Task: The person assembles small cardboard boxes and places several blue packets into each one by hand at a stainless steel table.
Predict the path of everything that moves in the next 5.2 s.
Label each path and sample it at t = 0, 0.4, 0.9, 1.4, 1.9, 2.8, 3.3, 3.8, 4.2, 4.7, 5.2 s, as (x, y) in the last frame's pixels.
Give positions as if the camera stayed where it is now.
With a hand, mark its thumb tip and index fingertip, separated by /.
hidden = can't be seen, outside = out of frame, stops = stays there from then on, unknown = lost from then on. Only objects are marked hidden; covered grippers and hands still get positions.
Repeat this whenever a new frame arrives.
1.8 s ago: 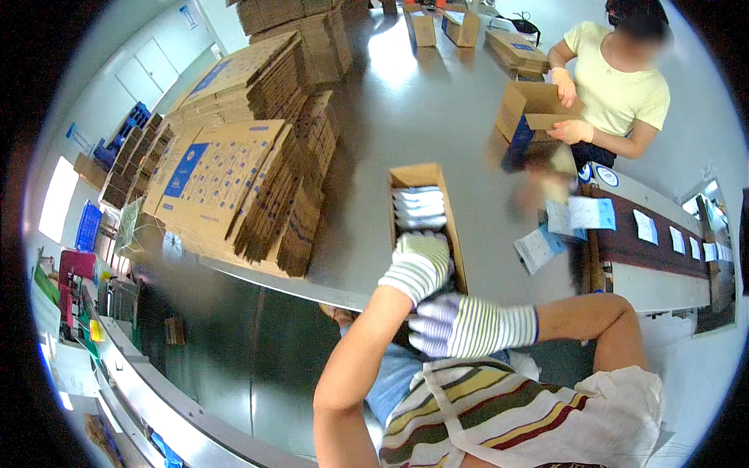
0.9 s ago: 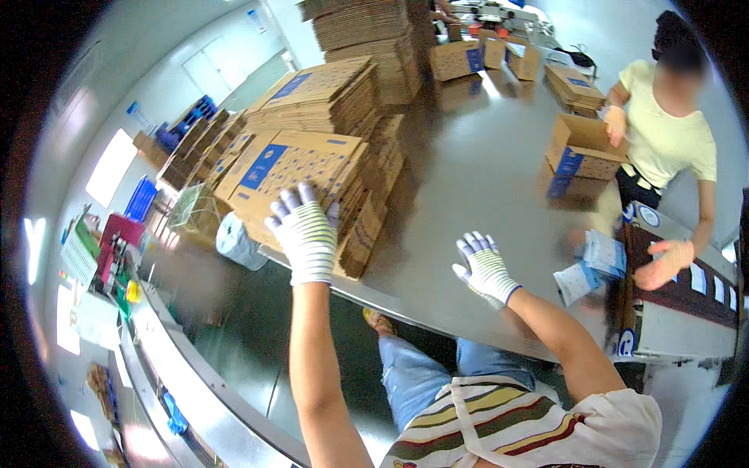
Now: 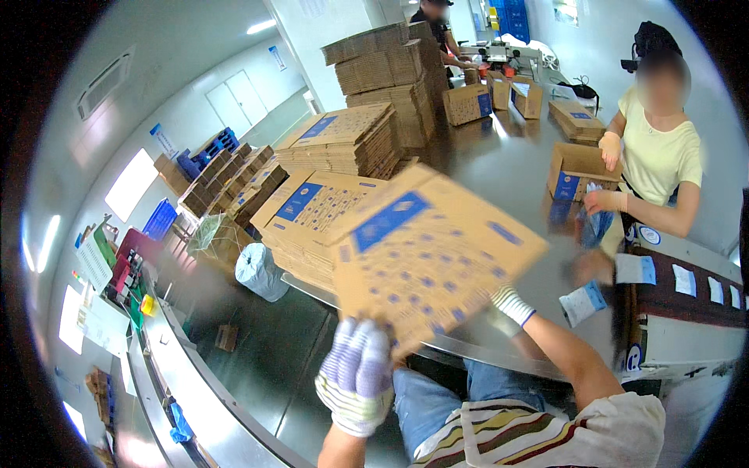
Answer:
small brown cardboard box with blue print: (427, 257) (483, 282) (463, 309) (450, 300) (452, 290) (435, 281) (472, 293) (466, 297) (464, 298) (452, 296) (445, 291)
left hand: (381, 350)/(376, 330) (408, 329)/(403, 315) (399, 304)/(371, 290) (418, 309)/(420, 279) (477, 313)/(445, 307) (469, 295)/(447, 275) (463, 329)/(467, 313) (405, 346)/(404, 302) (456, 368)/(450, 352) (469, 362)/(463, 322) (476, 354)/(466, 316)
right hand: (480, 280)/(476, 275) (576, 225)/(553, 224) (517, 252)/(516, 241) (489, 301)/(500, 283) (488, 307)/(503, 285) (527, 269)/(536, 240) (460, 311)/(464, 279) (458, 331)/(463, 312) (446, 297)/(450, 294) (490, 292)/(482, 290) (482, 324)/(480, 309)

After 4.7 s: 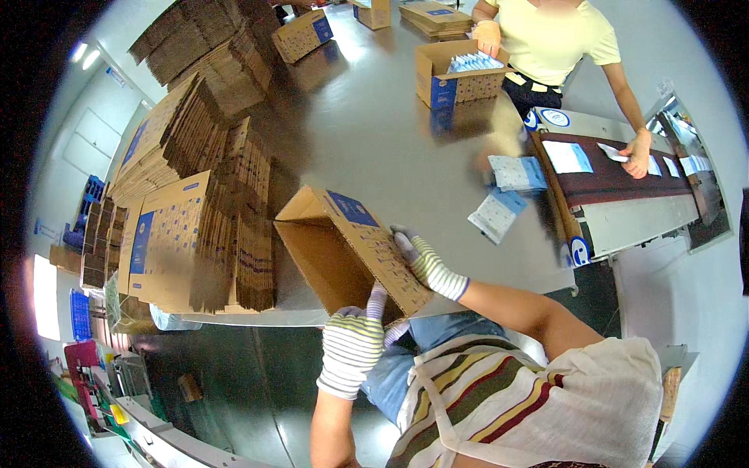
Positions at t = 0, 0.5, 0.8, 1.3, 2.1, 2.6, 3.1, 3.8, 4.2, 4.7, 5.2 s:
small brown cardboard box with blue print: (351, 255) (341, 250) (361, 238) (353, 247) (335, 255) (339, 252) (340, 251) (337, 254) (333, 248) (350, 240) (375, 239)
bunch of blue and white packets: (496, 215) (496, 215) (495, 204) (479, 239) (428, 257) (441, 258) (550, 152) (486, 232) (430, 221) (343, 280) (387, 289)
left hand: (405, 327)/(377, 286) (410, 314)/(378, 274) (426, 302)/(397, 280) (424, 300)/(393, 295) (407, 308)/(378, 307) (406, 310)/(376, 303) (409, 309)/(378, 304) (406, 309)/(377, 305) (408, 301)/(397, 278) (408, 309)/(396, 291) (384, 234)/(379, 230)
right hand: (396, 230)/(386, 227) (401, 267)/(392, 249) (466, 239)/(453, 220) (489, 237)/(481, 218) (427, 243)/(432, 231) (437, 245)/(438, 230) (538, 137)/(537, 131) (499, 245)/(502, 219) (451, 233)/(432, 203) (387, 273)/(358, 243) (415, 321)/(388, 240)

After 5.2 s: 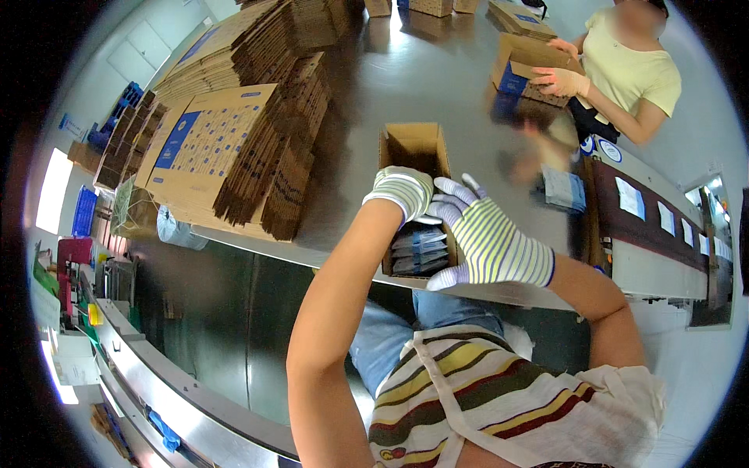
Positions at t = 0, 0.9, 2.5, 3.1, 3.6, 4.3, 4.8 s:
small brown cardboard box with blue print: (417, 199) (436, 183) (418, 190) (402, 191) (413, 198) (399, 203) (408, 202)
bunch of blue and white packets: (419, 248) hidden hidden (394, 259) (421, 269) (414, 271) (429, 268)
bunch of blue and white packets: (563, 188) (563, 188) (404, 182) (401, 230) (430, 249) (422, 252) (428, 252)
bunch of blue and white packets: hidden hidden (566, 188) (566, 188) (568, 190) (545, 205) (515, 245)
left hand: (424, 199)/(419, 195) (445, 241)/(433, 233) (456, 228)/(442, 225) (411, 207)/(407, 206) (424, 226)/(413, 204) (425, 223)/(413, 205) (431, 221)/(417, 205)
right hand: (436, 288)/(432, 202) (574, 166)/(568, 148) (420, 210)/(425, 174) (425, 284)/(427, 257) (540, 175)/(539, 162) (554, 212)/(554, 194) (513, 260)/(511, 235)

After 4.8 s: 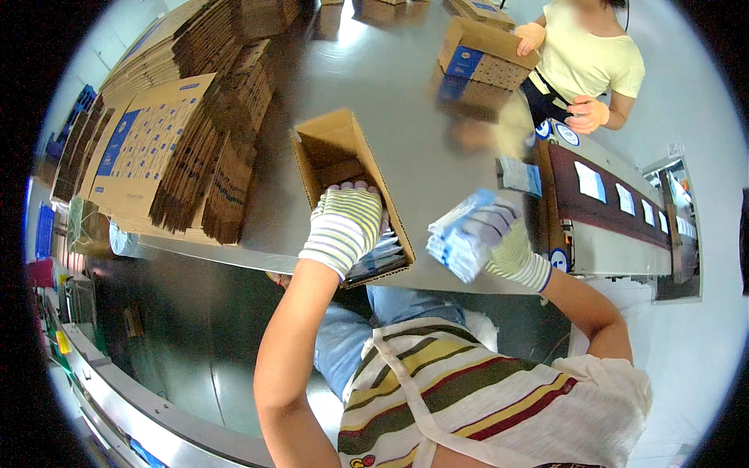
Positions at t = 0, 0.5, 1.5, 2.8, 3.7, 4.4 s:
small brown cardboard box with blue print: (351, 197) (359, 191) (363, 149) outside stops
bunch of blue and white packets: (470, 234) (392, 137) (346, 135) hidden hidden hidden
small brown cardboard box with blue print: (147, 143) (147, 143) (147, 143) (128, 154) (363, 211) (332, 220)
left hand: (377, 214)/(362, 198) (377, 209)/(368, 199) (402, 212)/(397, 189) (159, 214)/(139, 189) (256, 255)/(247, 238) (282, 272)/(291, 215)
right hand: (468, 248)/(464, 223) (391, 180)/(378, 144) (367, 222)/(343, 209) (368, 186)/(368, 160) (479, 120)/(447, 108) (387, 190)/(392, 153)

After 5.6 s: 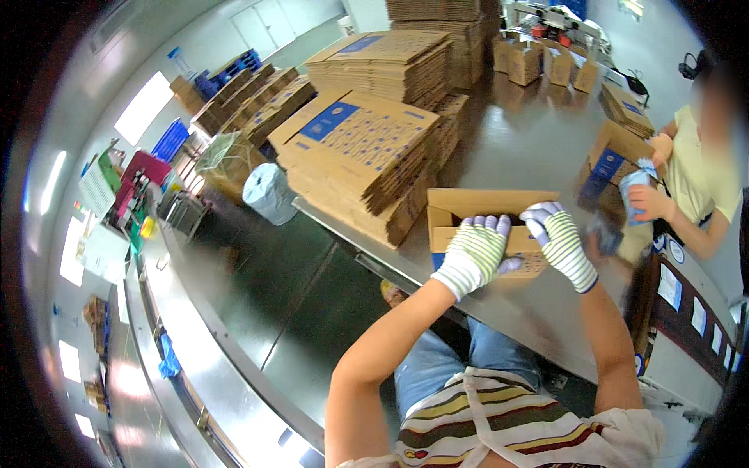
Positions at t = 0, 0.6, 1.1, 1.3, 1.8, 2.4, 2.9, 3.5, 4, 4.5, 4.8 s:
small brown cardboard box with blue print: (491, 232) (522, 197) (507, 251) (508, 256) (513, 237) (488, 223) (506, 239) stops
left hand: (512, 258)/(499, 224) (527, 249)/(498, 221) (503, 304)/(507, 282) (481, 309)/(487, 301) (490, 293)/(491, 253) (473, 252)/(461, 259) (493, 277)/(488, 275) (504, 271)/(498, 268) (504, 270)/(499, 267) (493, 269)/(489, 267) (489, 272)/(483, 274)
right hand: (531, 224)/(527, 217) (582, 241)/(605, 210) (477, 269)/(486, 233) (477, 277)/(486, 251) (496, 260)/(505, 257) (472, 229)/(482, 228) (506, 238)/(515, 243) (527, 224)/(529, 239) (529, 225)/(529, 239) (511, 236)/(517, 245) (504, 240)/(508, 240)

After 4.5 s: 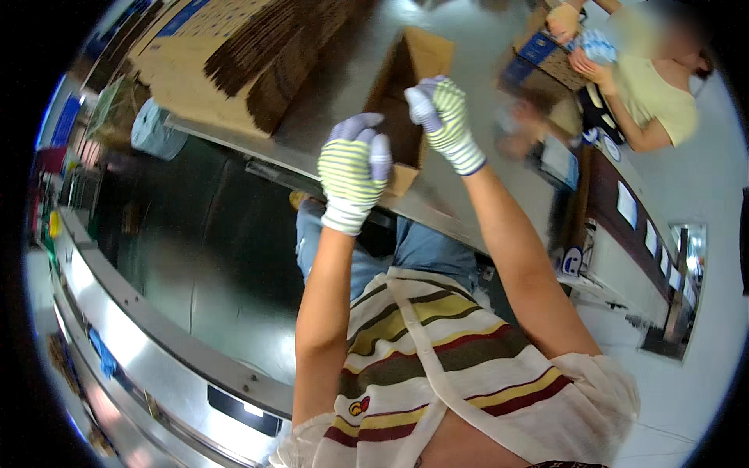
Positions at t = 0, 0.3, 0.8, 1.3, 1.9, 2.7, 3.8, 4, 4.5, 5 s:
small brown cardboard box with blue print: (404, 108) (404, 104) (405, 96) (406, 89) (389, 91) (431, 70) (386, 105) (381, 102) (374, 102) (352, 106)
bunch of blue and white packets: (558, 161) (558, 161) (558, 161) (558, 161) (479, 164) (413, 119) (408, 168) (406, 166) (398, 167) (398, 163)
bunch of blue and white packets: hidden hidden hidden hidden (562, 163) (562, 163) (562, 163) (562, 163) (528, 177) (461, 46)
left hand: (384, 136)/(379, 135) (378, 140)/(372, 145) (414, 183)/(405, 160) (415, 177)/(406, 151) (374, 181)/(392, 147) (430, 130)/(421, 99) (394, 162)/(378, 152) (394, 161)/(379, 150) (391, 163)/(376, 154) (399, 160)/(391, 150)
right hand: (406, 94)/(417, 110) (397, 101)/(404, 104) (458, 115)/(466, 107) (571, 166)/(566, 152) (482, 194)/(484, 156) (405, 169)/(409, 125) (572, 149)/(573, 136) (586, 155)/(579, 141) (526, 198)/(534, 179) (430, 104)/(426, 53)

